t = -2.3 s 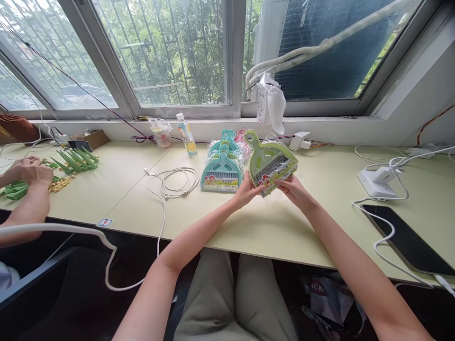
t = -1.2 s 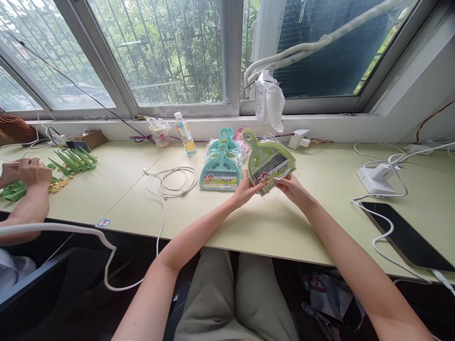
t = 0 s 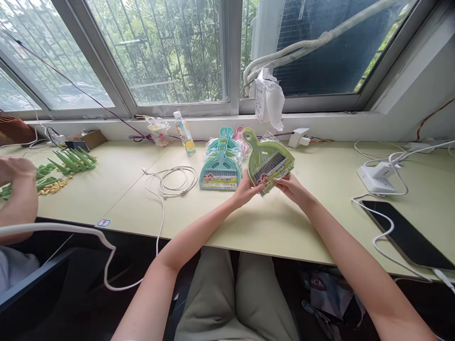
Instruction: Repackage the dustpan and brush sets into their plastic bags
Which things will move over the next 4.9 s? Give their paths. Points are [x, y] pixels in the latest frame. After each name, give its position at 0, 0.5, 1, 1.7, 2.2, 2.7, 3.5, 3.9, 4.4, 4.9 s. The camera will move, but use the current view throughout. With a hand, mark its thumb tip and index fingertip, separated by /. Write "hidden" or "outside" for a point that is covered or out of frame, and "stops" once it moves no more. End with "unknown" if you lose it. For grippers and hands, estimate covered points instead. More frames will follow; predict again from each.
green dustpan and brush set in plastic bag: [269, 162] [268, 161] [256, 157] [262, 161] [265, 166] [266, 160] [277, 156] [269, 156] [266, 159] [265, 159]
left hand: [267, 184]/[259, 170] [267, 184]/[257, 167] [251, 175]/[244, 158] [253, 179]/[249, 174] [256, 178]/[258, 177] [259, 186]/[259, 169] [269, 195]/[267, 170] [252, 173]/[242, 158] [252, 171]/[249, 167] [258, 174]/[248, 168]
right hand: [273, 178]/[271, 169] [272, 178]/[271, 170] [302, 161]/[298, 157] [295, 163]/[294, 166] [295, 163]/[293, 166] [290, 164]/[291, 162] [295, 165]/[295, 161] [288, 166]/[289, 162] [284, 168]/[287, 164] [273, 174]/[285, 162]

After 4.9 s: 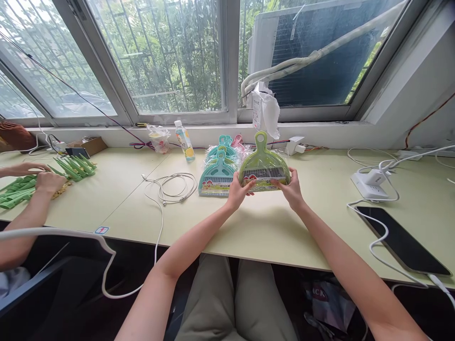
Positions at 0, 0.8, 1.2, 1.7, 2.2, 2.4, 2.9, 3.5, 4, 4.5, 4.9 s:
green dustpan and brush set in plastic bag: [263, 167] [263, 167] [264, 168] [267, 172] [289, 178] [296, 180] [295, 179] [297, 178] [297, 175] [287, 173] [287, 173]
left hand: [257, 181]/[247, 175] [251, 177]/[246, 175] [251, 179]/[247, 176] [255, 183]/[247, 173] [258, 192]/[262, 184] [257, 191]/[261, 185] [259, 196]/[264, 193] [286, 194]/[291, 191] [286, 190]/[288, 186] [284, 188]/[286, 183] [283, 187]/[283, 182]
right hand: [271, 181]/[282, 170] [279, 176]/[283, 174] [278, 179]/[282, 175] [282, 179]/[284, 174] unknown

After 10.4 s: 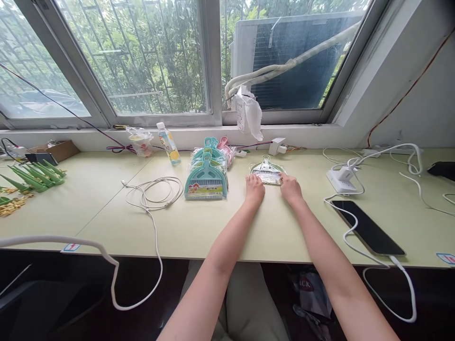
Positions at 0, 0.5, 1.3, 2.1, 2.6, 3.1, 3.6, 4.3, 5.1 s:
green dustpan and brush set in plastic bag: [268, 172] [268, 174] [266, 173] [268, 172] [267, 171] [267, 172] [267, 171] [267, 171] [297, 176]
left hand: [261, 184]/[258, 180] [274, 186]/[271, 176] [263, 182]/[260, 177] [273, 183]/[271, 178] [264, 181]/[260, 175] [262, 182]/[260, 176] [265, 183]/[262, 176] [261, 182]/[262, 179] [266, 182]/[264, 173]
right hand: [285, 185]/[277, 175] [287, 184]/[280, 177] [269, 182]/[262, 174] [283, 183]/[280, 180] [272, 181]/[267, 177] [284, 183]/[279, 179] [282, 185]/[277, 178] [278, 185]/[270, 178] [312, 185]/[313, 179]

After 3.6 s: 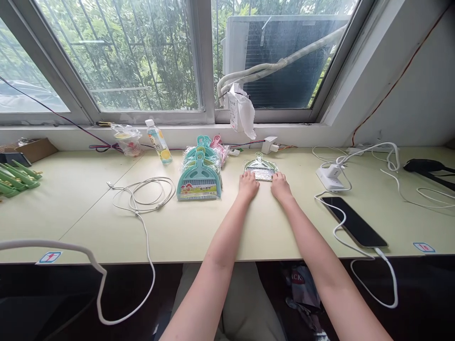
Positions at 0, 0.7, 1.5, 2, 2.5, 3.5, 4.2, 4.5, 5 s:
green dustpan and brush set in plastic bag: [260, 170] [260, 169] [289, 174] stops
teal dustpan and brush set in plastic bag: [198, 181] [198, 181] [198, 181] [198, 181] [198, 181] [210, 180] [206, 172] [211, 174] [212, 176]
left hand: [259, 181]/[255, 175] [255, 181]/[255, 177] [259, 181]/[258, 172] [253, 193]/[257, 186] [169, 177]/[170, 182] unknown
right hand: [275, 183]/[270, 177] [271, 183]/[263, 177] [303, 183]/[304, 177] [260, 179]/[256, 176] [228, 183]/[225, 191] [234, 178]/[231, 178] [219, 184]/[217, 187] [224, 181]/[225, 182] [225, 182]/[224, 175]

